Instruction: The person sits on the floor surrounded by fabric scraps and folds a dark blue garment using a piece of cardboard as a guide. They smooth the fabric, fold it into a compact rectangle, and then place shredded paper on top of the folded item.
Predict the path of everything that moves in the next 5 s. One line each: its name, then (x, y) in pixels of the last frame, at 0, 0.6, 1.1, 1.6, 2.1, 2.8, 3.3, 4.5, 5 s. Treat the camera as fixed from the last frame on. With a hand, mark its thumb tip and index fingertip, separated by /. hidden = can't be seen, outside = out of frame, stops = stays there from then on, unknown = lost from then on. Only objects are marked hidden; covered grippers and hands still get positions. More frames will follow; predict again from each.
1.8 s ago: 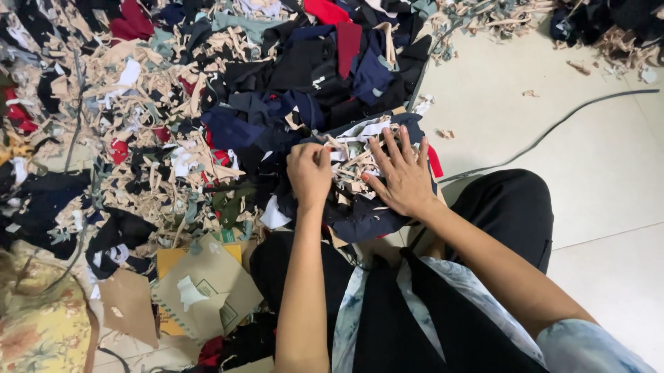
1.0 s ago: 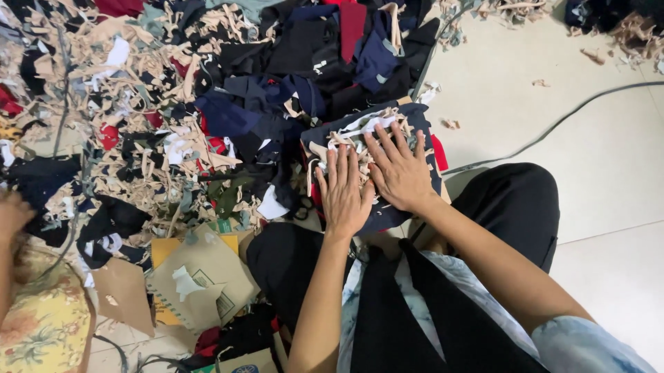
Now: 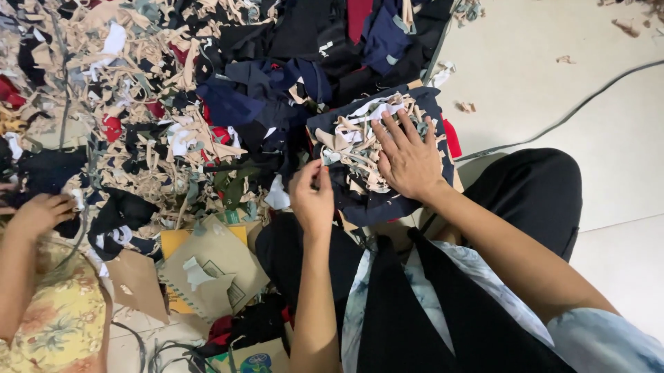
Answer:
left hand: (325, 167)/(322, 163) (354, 151)/(338, 128) (374, 151)/(365, 124) (373, 150)/(363, 123) (375, 149)/(364, 123) (346, 122)/(345, 112) (397, 196)/(362, 128) (395, 180)/(380, 148) (333, 190)/(328, 175)
right hand: (380, 152)/(370, 121) (379, 151)/(373, 118) (369, 148)/(368, 117) (368, 149)/(367, 115) (370, 148)/(367, 117) (395, 105)/(395, 95) (401, 195)/(394, 109) (402, 171)/(399, 135) (349, 198)/(348, 167)

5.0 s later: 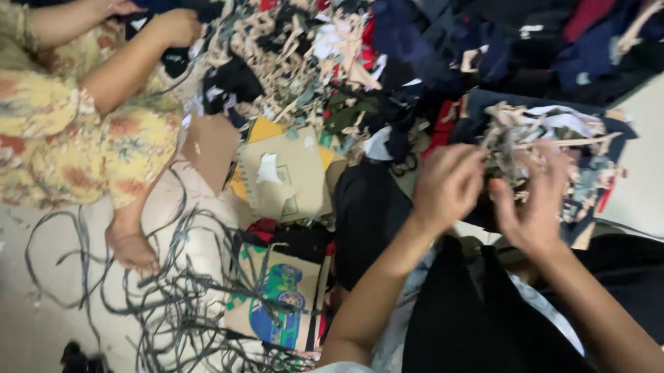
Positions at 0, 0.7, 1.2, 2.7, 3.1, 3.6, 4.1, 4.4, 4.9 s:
square brown cardboard sheet: (283, 174) (289, 172) (257, 160) (541, 167) (536, 166) (531, 164) (533, 166) (536, 166) (531, 162)
left hand: (479, 168)/(485, 151) (256, 193)/(253, 186) (217, 171)/(212, 168) (487, 159)/(478, 141) (484, 158)/(473, 140) (484, 155)/(475, 139) (481, 156)/(474, 141) (502, 151)/(511, 139) (509, 146)/(522, 142)
right hand: (498, 184)/(517, 155) (316, 181)/(332, 164) (298, 158)/(297, 153) (611, 183)/(635, 164) (604, 180)/(627, 161) (608, 172)/(640, 150) (511, 156)/(532, 125) stops

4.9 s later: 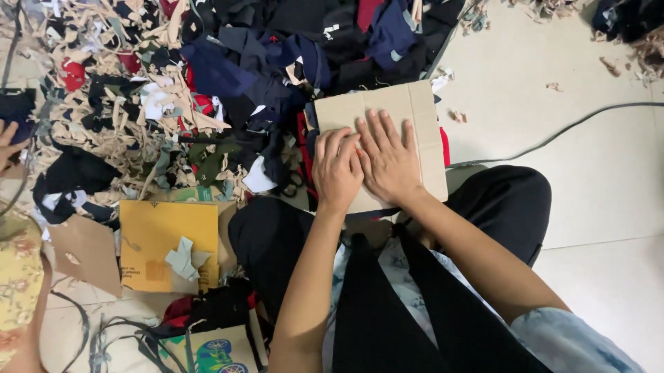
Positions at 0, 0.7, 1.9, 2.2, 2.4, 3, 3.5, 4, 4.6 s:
dark charcoal fabric strip: hidden hidden (349, 37) (356, 66) (370, 103) (375, 110) (379, 108) (375, 100) (368, 103)
left hand: (351, 145)/(358, 138) (354, 151)/(361, 141) (328, 45)/(322, 39) (311, 77)/(313, 66) (313, 122)/(323, 118) (313, 109)/(302, 111) (321, 107)/(310, 108) (358, 118)/(355, 97) (371, 144)/(370, 117)
right hand: (356, 152)/(356, 121) (358, 158)/(358, 124) (370, 9)/(366, 11) (406, 53)/(398, 43) (424, 100)/(413, 100) (429, 91)/(445, 77) (431, 88)/(444, 87) (388, 123)/(393, 81) (377, 143)/(373, 108)

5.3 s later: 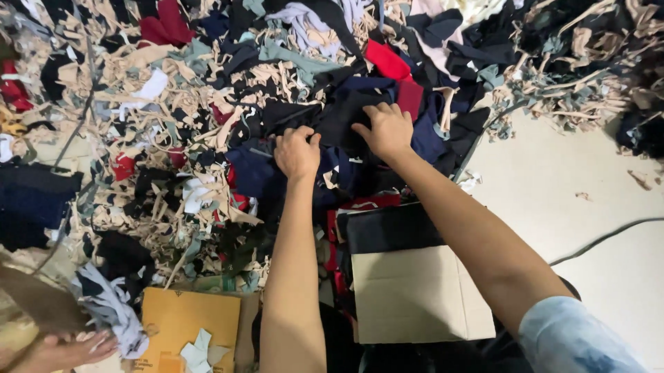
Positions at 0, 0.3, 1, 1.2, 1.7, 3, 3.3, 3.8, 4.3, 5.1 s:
wide curved black fabric piece: (342, 122) (342, 125) (383, 165) (395, 244) (411, 278) (403, 269) (403, 268) (403, 262) stops
long black fabric strip: hidden hidden hidden hidden (362, 126) (362, 126) (362, 126) (362, 126) (343, 116) (357, 109)
left hand: (317, 137)/(311, 134) (319, 135)/(315, 131) (348, 178)/(336, 163) (365, 262)/(338, 243) (377, 284)/(357, 271) (393, 276)/(395, 261) (395, 278)/(396, 260) (343, 193)/(344, 186) (326, 118)/(315, 121) (349, 113)/(334, 122)
right hand: (357, 127)/(365, 111) (359, 123)/(364, 119) (421, 165)/(417, 147) (429, 240)/(424, 216) (428, 275)/(438, 239) (403, 284)/(406, 248) (404, 284)/(404, 249) (389, 200)/(386, 176) (351, 131)/(368, 102) (421, 156)/(415, 153)

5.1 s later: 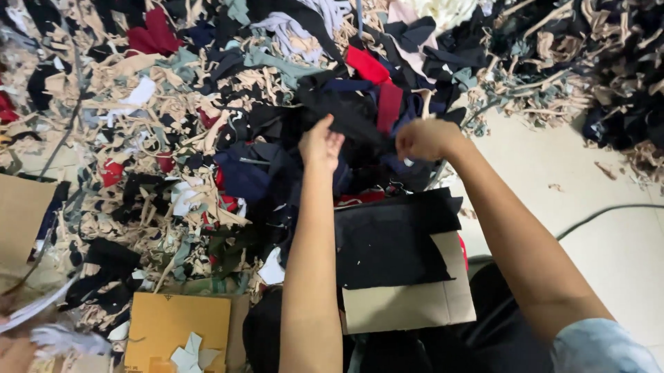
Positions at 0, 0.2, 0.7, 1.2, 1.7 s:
long black fabric strip: (342, 112) (335, 133) (329, 137) (319, 133) (337, 161)
left hand: (335, 116)/(321, 125) (295, 136)/(272, 139) (282, 126)/(280, 126) (311, 133)/(302, 127) (272, 148)/(265, 145)
right hand: (403, 155)/(398, 152) (393, 131)/(392, 127) (375, 136)/(381, 126) (326, 142)/(330, 131) (391, 160)/(394, 154)

